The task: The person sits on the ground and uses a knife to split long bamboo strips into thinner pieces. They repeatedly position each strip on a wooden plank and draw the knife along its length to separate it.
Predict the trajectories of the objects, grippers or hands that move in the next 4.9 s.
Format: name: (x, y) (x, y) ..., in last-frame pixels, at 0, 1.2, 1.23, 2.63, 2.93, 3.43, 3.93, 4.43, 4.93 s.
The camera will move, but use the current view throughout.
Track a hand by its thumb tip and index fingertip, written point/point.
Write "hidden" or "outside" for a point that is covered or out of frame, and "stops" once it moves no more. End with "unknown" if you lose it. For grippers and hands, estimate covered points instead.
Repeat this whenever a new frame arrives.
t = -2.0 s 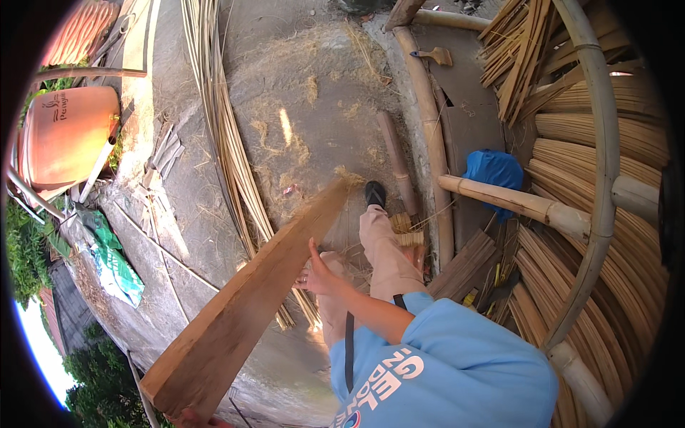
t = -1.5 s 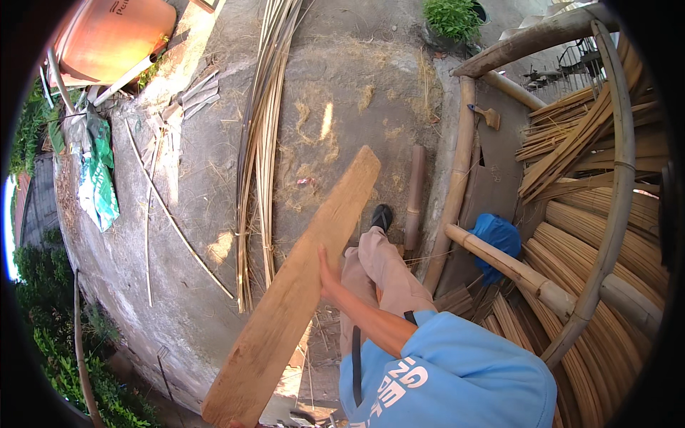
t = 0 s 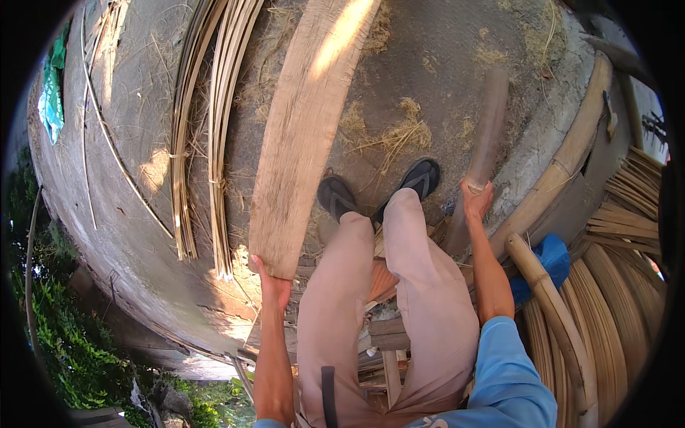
long wooden plank: (310, 96) (302, 86) (339, 43) stops
short thick bamboo log: (482, 160) (298, 176) stops
stuffed blue plastic bag: (544, 265) (544, 265) (544, 265) (547, 270) (552, 287) (517, 367) (480, 417) (359, 326) (323, 354)
left hand: (251, 257)/(267, 247) (264, 207)/(277, 209) (268, 213)/(278, 218) (319, 251)/(309, 242) (386, 249)/(371, 232) (430, 317)/(419, 286) (359, 314)/(350, 287) (353, 297)/(342, 272) (368, 302)/(360, 281)
right hand: (460, 183)/(483, 180) (332, 203)/(342, 173) (338, 204)/(351, 178) (543, 279)/(535, 264) (540, 301)/(533, 289) (499, 368)/(493, 364) (449, 419)/(445, 412) (336, 366)/(351, 361) (310, 385)/(324, 382)

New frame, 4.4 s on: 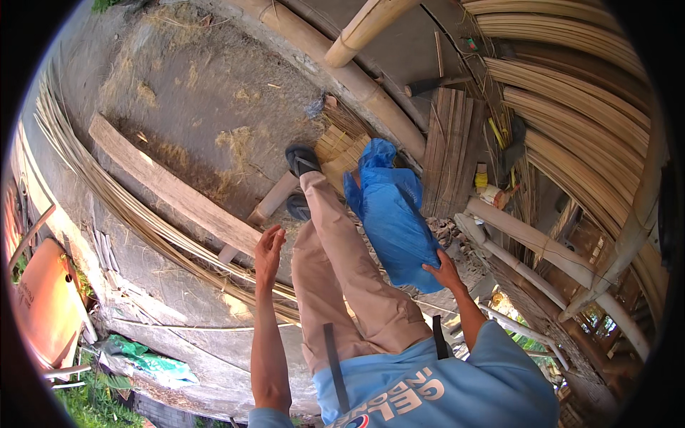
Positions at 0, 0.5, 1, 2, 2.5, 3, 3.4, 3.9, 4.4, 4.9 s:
stuffed blue plastic bag: (396, 225) (420, 269) (376, 183) (373, 194) (373, 194) (373, 194) (373, 194) (373, 194) (363, 199) (364, 194)
black-handled knife: (430, 85) (430, 85) (430, 85) (430, 85) (430, 85) (416, 96) (401, 108) (228, 153) (185, 207) (178, 236)
left hand: (282, 231)/(281, 227) (314, 218)/(309, 214) (285, 214)/(282, 214) (289, 239)/(291, 240) (301, 290)/(309, 288) (303, 264)/(317, 257) (293, 281)/(300, 274) (419, 259)/(413, 259) (399, 203)/(371, 209) (397, 191)/(379, 195)
right hand: (423, 267)/(437, 249) (440, 302)/(452, 286) (404, 201)/(414, 188) (403, 188)/(411, 169) (423, 103)/(430, 104) (440, 83)/(441, 83) (420, 123)/(417, 123) (244, 168)/(242, 146) (203, 208)/(200, 191) (194, 232)/(188, 216)

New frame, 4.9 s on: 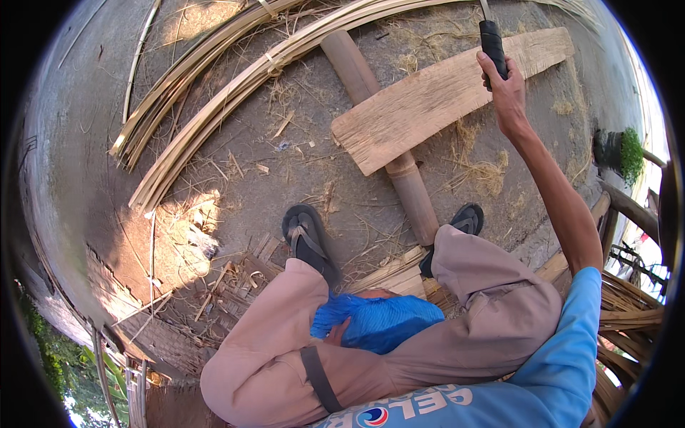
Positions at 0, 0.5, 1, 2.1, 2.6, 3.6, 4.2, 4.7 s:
long wooden plank: (449, 91) (449, 91) (449, 91) (451, 73) (370, 134) (383, 123) (389, 122) (378, 117)
short thick bamboo log: (387, 144) (387, 144) (387, 144) (374, 182) (305, 196) (288, 209) (288, 208) (282, 196)
stuffed blue plastic bag: (380, 322) (354, 301) stops
black-handled knife: (488, 27) (508, 47) (498, 134) (477, 153) stops
left hand: (354, 341)/(343, 315) (341, 315)/(332, 299) (284, 294)/(278, 288) (337, 149)/(322, 139) (230, 231)/(237, 217) (261, 212)/(267, 200) (261, 216)/(264, 203) (247, 206)/(255, 194)
right hand: (478, 56)/(484, 61) (497, 74)/(499, 76) (477, 144)/(489, 149) (395, 229)/(405, 184) (314, 234)/(328, 201) (304, 234)/(316, 200) (301, 233)/(316, 202) (286, 219)/(304, 188)

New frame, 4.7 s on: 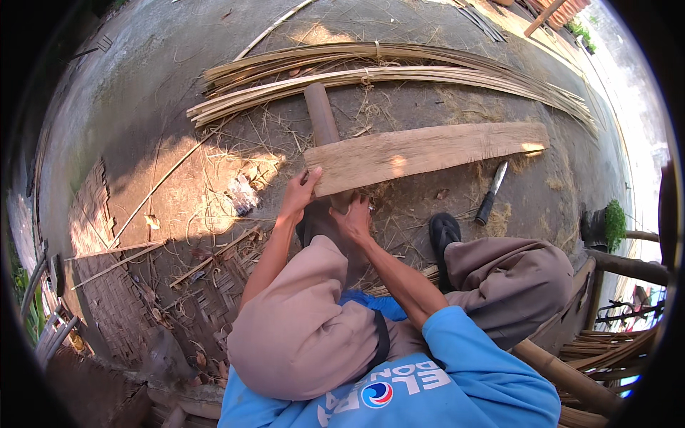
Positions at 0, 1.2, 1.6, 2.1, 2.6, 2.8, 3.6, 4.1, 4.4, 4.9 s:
short thick bamboo log: (337, 187) (330, 175) stops
black-handled knife: (491, 193) (492, 192) (484, 192) (484, 206) (479, 205) (477, 209) (477, 206) (485, 190) stops
bundle of long bamboo strips: (423, 53) (423, 53) (423, 53) (423, 53) (423, 53) (423, 53) (429, 59) (455, 104) (431, 114) (431, 124)
thin bamboo tie band: (378, 51) (378, 51) (378, 51) (378, 51) (378, 51) (378, 51) (389, 56) (419, 105) (391, 111) (400, 128)
left hand: (318, 169)/(320, 172) (306, 256)/(307, 255) (317, 278)/(318, 277) (290, 159)/(281, 153) (300, 71)/(299, 48) (306, 63)/(311, 35) (324, 67)/(310, 59) (357, 119)/(329, 104) (320, 139)/(305, 127) (349, 151)/(337, 147)
right hand: (330, 211)/(354, 192) (472, 196)/(490, 190) (469, 204)/(488, 201) (471, 214)/(488, 213) (466, 216)/(484, 212) (464, 220)/(483, 216) (470, 218)/(487, 216) (505, 92)/(479, 79) (492, 82)/(477, 79) (471, 92)/(462, 103)

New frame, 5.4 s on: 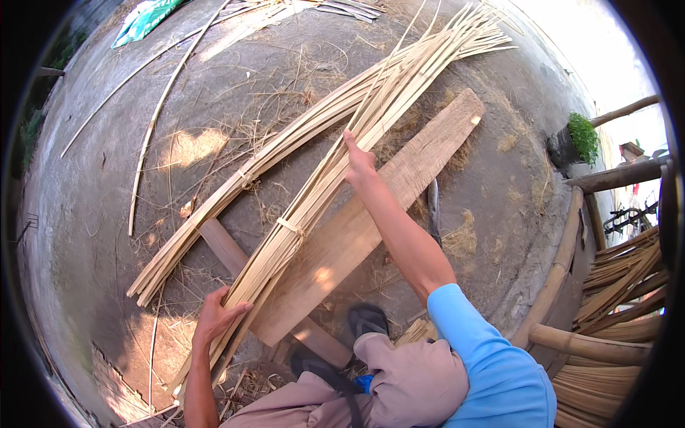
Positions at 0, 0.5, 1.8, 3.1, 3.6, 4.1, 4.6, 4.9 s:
bundle of long bamboo strips: (326, 180) (344, 168) (355, 171) (359, 181) (356, 182) (354, 186) (358, 183) (349, 186)
thin bamboo tie band: (290, 227) (311, 217) (329, 212) (336, 213) (335, 224) (331, 237) (340, 232) (342, 237)
left hand: (251, 304)/(240, 298) (263, 310)/(249, 303) (260, 360)/(226, 338) (257, 354)/(231, 336) (259, 352)/(231, 333) (258, 354)/(230, 334) stops
right hand: (346, 134)/(352, 143) (363, 122)/(361, 128) (344, 223)/(350, 213) (354, 209)/(371, 206) (369, 230)/(368, 224) (357, 243)/(353, 237) (355, 199)/(355, 193) (352, 189)/(361, 193)

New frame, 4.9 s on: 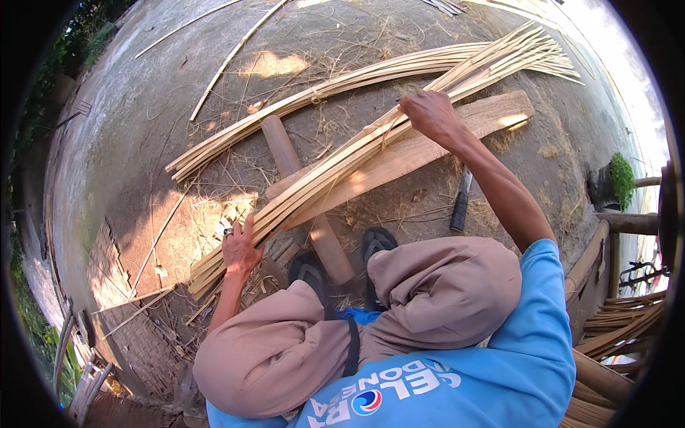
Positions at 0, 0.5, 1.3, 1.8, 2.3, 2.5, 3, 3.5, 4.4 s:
black-handled knife: (463, 193) (463, 193) (463, 193) (463, 193) (463, 193) (463, 193) (463, 193) (464, 191) (467, 212)
bundle of long bamboo strips: (401, 116) (386, 114) (403, 99) (394, 88) (382, 105) (381, 113) (333, 100) (351, 101) (351, 101)
thin bamboo tie band: (387, 128) (395, 106) (415, 159) (496, 202) (501, 212) stops
single long bamboo strip: hidden hidden hidden hidden hidden hidden (352, 107) (349, 120) (387, 137)
left hand: (261, 246)/(248, 214) (238, 242)/(227, 205) (217, 227)/(212, 188) (208, 218)/(200, 180) (228, 242)/(213, 212) (247, 224)/(236, 197) (253, 178)/(244, 143) (240, 179)/(231, 175) (244, 221)/(229, 233)
right hand: (403, 108)/(410, 115) (421, 114)/(431, 98) (446, 133)/(443, 135) (502, 189)/(513, 195) (417, 74)/(415, 78) (412, 88)/(414, 97) (419, 90)/(430, 93) (456, 211)/(469, 204) (459, 211)/(458, 215)

